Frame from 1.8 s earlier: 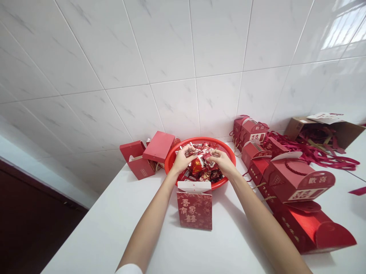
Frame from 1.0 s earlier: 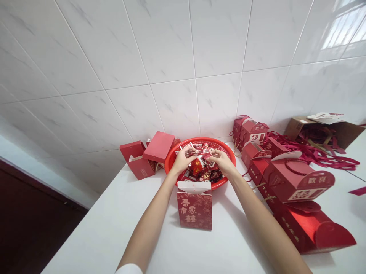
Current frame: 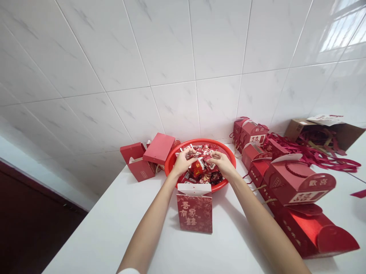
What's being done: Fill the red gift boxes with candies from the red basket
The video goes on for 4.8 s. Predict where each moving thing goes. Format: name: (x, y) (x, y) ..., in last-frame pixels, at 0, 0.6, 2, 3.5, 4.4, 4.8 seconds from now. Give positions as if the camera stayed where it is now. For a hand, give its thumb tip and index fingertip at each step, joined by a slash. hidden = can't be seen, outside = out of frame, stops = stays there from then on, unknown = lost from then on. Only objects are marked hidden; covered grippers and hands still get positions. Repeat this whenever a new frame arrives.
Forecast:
red snack packet with white edge: (198, 166) (198, 166) (198, 166) (199, 158) (198, 163) (198, 163)
right hand: (206, 160)/(211, 158) (206, 160)/(210, 158) (206, 159)/(211, 157) (210, 154)/(213, 152) stops

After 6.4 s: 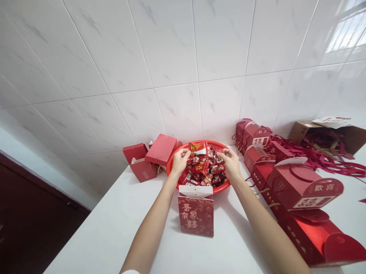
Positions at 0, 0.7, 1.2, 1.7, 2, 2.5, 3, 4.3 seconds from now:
red snack packet with white edge: (200, 165) (202, 166) (194, 155) (194, 159) (194, 159) hidden hidden hidden
left hand: (192, 151)/(191, 152) (198, 176)/(207, 162) (198, 159)/(192, 147) (199, 184)/(201, 181) (196, 185)/(199, 184) (203, 187)/(210, 182) (203, 184)/(204, 184) (200, 161)/(205, 162)

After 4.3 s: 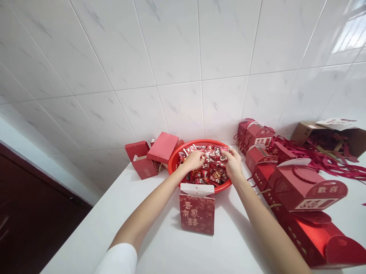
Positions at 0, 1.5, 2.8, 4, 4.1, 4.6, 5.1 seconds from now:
small bunch of red wrapped candies: (224, 153) (228, 153) (220, 154) (219, 154) (222, 154) (219, 156) (217, 157)
left hand: (201, 160)/(207, 161) (209, 163)/(209, 154) (207, 147)/(207, 144) (204, 154)/(205, 155) (202, 155)/(205, 159) (210, 155)/(202, 161) (209, 154)/(208, 159)
right hand: (221, 150)/(224, 149) (227, 148)/(229, 149) (217, 150)/(217, 150) (216, 151)/(218, 151) (217, 150)/(220, 152) (214, 151)/(216, 153) (212, 153)/(215, 153)

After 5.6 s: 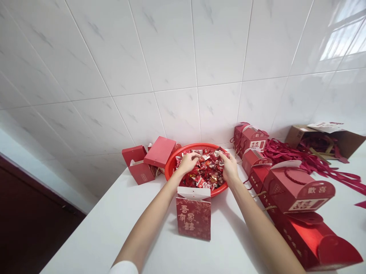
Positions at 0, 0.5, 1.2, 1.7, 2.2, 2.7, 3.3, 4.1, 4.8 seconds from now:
small bunch of red wrapped candies: (220, 155) (221, 156) (221, 157) (222, 158) (221, 160) (221, 158) (219, 157) (214, 161) (218, 159)
left hand: (197, 158)/(202, 157) (205, 169)/(208, 164) (205, 163)/(204, 164) (206, 169)/(207, 168) (205, 173)/(213, 164) (207, 169)/(213, 168) (204, 154)/(206, 148) (205, 158)/(204, 149) (202, 157)/(205, 157)
right hand: (218, 151)/(220, 153) (218, 151)/(221, 154) (219, 151)/(220, 153) (220, 150)/(221, 152) (219, 151)/(220, 152) (220, 151)/(221, 152) (216, 153)/(217, 153) (212, 164)/(212, 164) (216, 152)/(221, 154)

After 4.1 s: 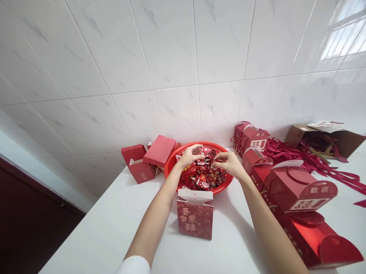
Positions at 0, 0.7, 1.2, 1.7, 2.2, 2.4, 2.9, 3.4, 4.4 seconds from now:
red snack packet with white edge: hidden hidden hidden hidden hidden (198, 161) (196, 154) (196, 154) (198, 156)
left hand: (206, 157)/(204, 148) (203, 157)/(206, 157) (192, 165)/(197, 167) (200, 175)/(201, 169) (200, 175)/(201, 170) (203, 170)/(197, 165) (205, 155)/(197, 156) (205, 155)/(198, 156) (193, 149)/(193, 153)
right hand: (213, 164)/(213, 163) (217, 151)/(222, 153) (208, 179)/(205, 180) (215, 153)/(217, 153) stops

